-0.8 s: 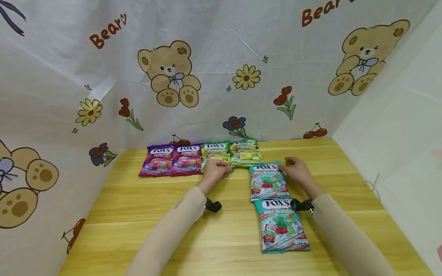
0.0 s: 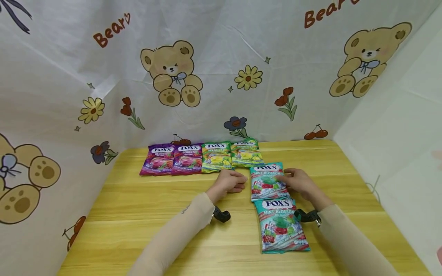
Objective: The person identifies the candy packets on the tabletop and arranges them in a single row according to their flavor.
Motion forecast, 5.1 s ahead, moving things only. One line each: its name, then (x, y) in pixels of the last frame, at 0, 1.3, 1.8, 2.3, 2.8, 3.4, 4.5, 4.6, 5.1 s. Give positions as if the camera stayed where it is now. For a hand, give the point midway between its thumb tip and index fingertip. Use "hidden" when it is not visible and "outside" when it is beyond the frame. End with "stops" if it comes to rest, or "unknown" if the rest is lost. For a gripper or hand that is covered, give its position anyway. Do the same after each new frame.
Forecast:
teal Fox's mint candy packet: (269, 181) (270, 184) (274, 180) (274, 170) (276, 160) (278, 152) stops
left hand: (250, 178) (262, 183) (264, 179) (262, 171) (265, 161) (269, 163) (268, 167) (267, 167) (263, 173)
right hand: (285, 174) (282, 178) (283, 173) (286, 167) (286, 163) (290, 154) (288, 156) (289, 157) (293, 160)

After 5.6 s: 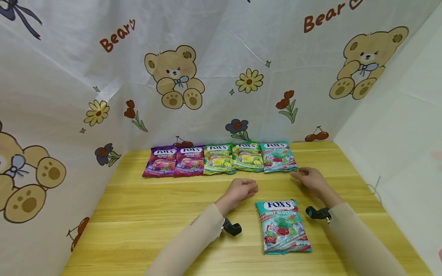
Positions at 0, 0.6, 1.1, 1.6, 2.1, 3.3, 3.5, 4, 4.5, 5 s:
teal Fox's mint candy packet: (283, 226) (283, 226) (283, 226) (282, 226) (281, 220) (287, 188) (292, 182) (299, 171) (299, 160) (307, 150)
left hand: (259, 184) (255, 196) (254, 210) (264, 220) (268, 215) (276, 190) (280, 184) (288, 173) (288, 170) (295, 170)
right hand: (299, 172) (301, 192) (305, 209) (300, 216) (291, 211) (298, 193) (302, 188) (308, 178) (307, 166) (314, 156)

